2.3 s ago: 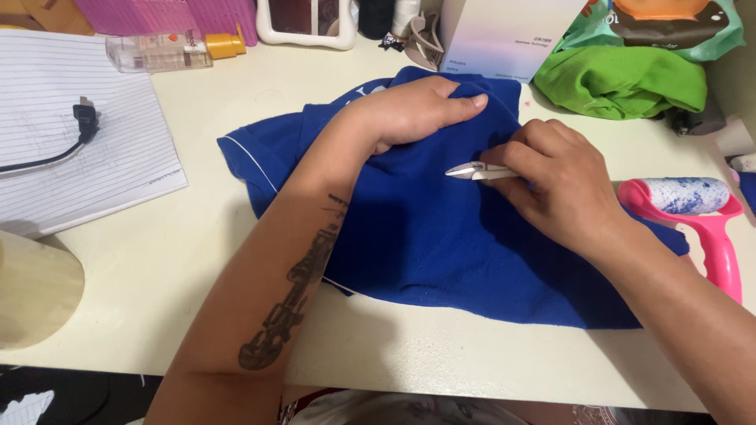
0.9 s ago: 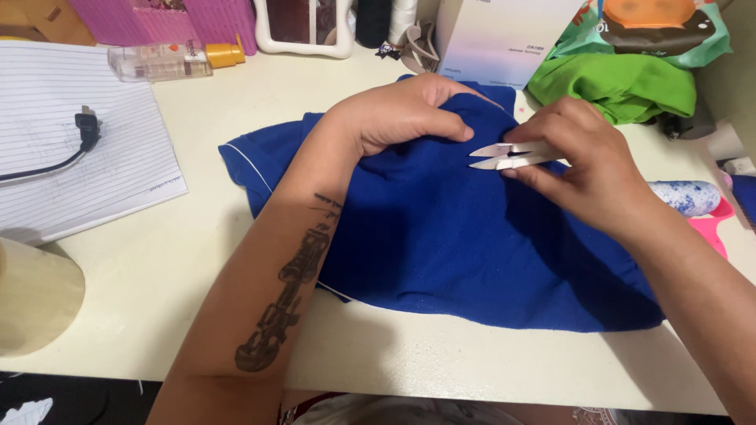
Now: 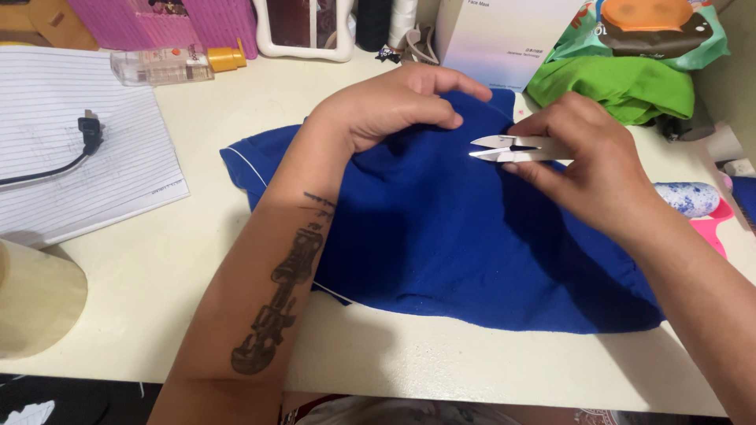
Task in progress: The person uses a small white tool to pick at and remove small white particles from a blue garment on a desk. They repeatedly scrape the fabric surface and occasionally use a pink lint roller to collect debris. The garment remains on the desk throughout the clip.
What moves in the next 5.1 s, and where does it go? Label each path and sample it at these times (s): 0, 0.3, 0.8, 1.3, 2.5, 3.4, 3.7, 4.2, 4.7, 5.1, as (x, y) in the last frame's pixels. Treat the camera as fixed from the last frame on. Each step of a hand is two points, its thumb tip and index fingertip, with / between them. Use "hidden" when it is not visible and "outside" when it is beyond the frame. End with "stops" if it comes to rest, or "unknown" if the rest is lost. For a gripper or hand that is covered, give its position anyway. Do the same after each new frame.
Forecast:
white thread snips: (517, 149) (501, 147) (499, 153) (490, 161) (486, 171) (544, 165) (532, 161) (517, 161) (530, 160) (532, 154)
left hand: (455, 125)/(491, 102) (457, 124)/(493, 101) (456, 119)/(488, 103) (450, 140)/(478, 128) (456, 133)/(491, 115) (475, 123)/(484, 116) (474, 125)/(497, 120) (468, 113)/(484, 110) (477, 112)/(491, 113) (484, 119)/(499, 121)
right hand: (508, 168)/(517, 135) (499, 169)/(504, 136) (502, 164)/(505, 141) (491, 178)/(492, 148) (492, 182)/(490, 157) (538, 183)/(544, 153) (532, 182)/(535, 148) (528, 168)/(526, 148) (530, 174)/(538, 143) (524, 173)/(536, 142)

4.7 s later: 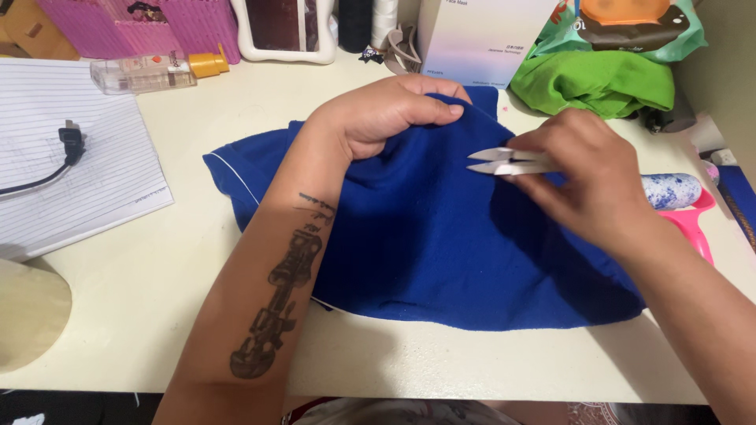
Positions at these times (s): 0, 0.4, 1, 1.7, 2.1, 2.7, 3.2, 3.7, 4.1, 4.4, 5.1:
white thread snips: (512, 162) (513, 156) (525, 147) (494, 167) (490, 164) (482, 164) (499, 178) (526, 148) (507, 167) (510, 164) (493, 170)
left hand: (458, 117)/(473, 117) (465, 123)/(480, 125) (466, 115)/(476, 112) (463, 114)/(462, 120) (464, 117)/(465, 124) (468, 119)/(467, 128) (470, 109)/(470, 117) (452, 124)/(465, 102) (453, 121)/(476, 109) (459, 132)/(484, 114) (462, 124)/(482, 112)
right hand: (513, 176)/(519, 145) (507, 175)/(517, 144) (512, 168)/(527, 135) (490, 186)/(495, 154) (493, 180)/(494, 150) (487, 179)/(489, 154) (501, 199)/(492, 174) (517, 173)/(515, 141) (498, 189)/(501, 155) (502, 189)/(500, 155) (496, 185)/(492, 160)

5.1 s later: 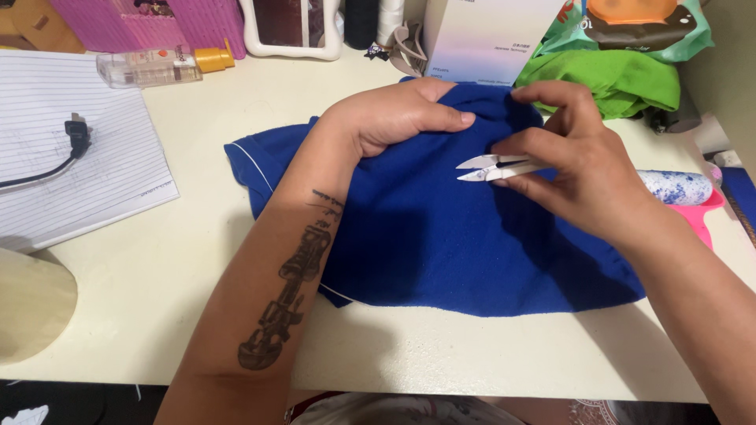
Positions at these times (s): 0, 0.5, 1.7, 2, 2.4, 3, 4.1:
blue garment with white trim: (443, 213) (440, 211) (429, 211) (422, 211) (409, 205) (433, 221) (426, 222)
white thread snips: (501, 168) (500, 165) (489, 189) (472, 218) (508, 208) (514, 185) (506, 195)
left hand: (470, 121)/(490, 109) (466, 116)/(490, 105) (461, 129)/(465, 117) (413, 181)/(410, 157) (391, 175)/(372, 150) (451, 163)/(437, 160) (432, 175)/(448, 162)
right hand: (504, 183)/(500, 157) (508, 177)/(503, 155) (481, 209)/(485, 181) (464, 237)/(463, 214) (503, 227)/(500, 204) (506, 205)/(508, 178) (498, 213)/(499, 184)

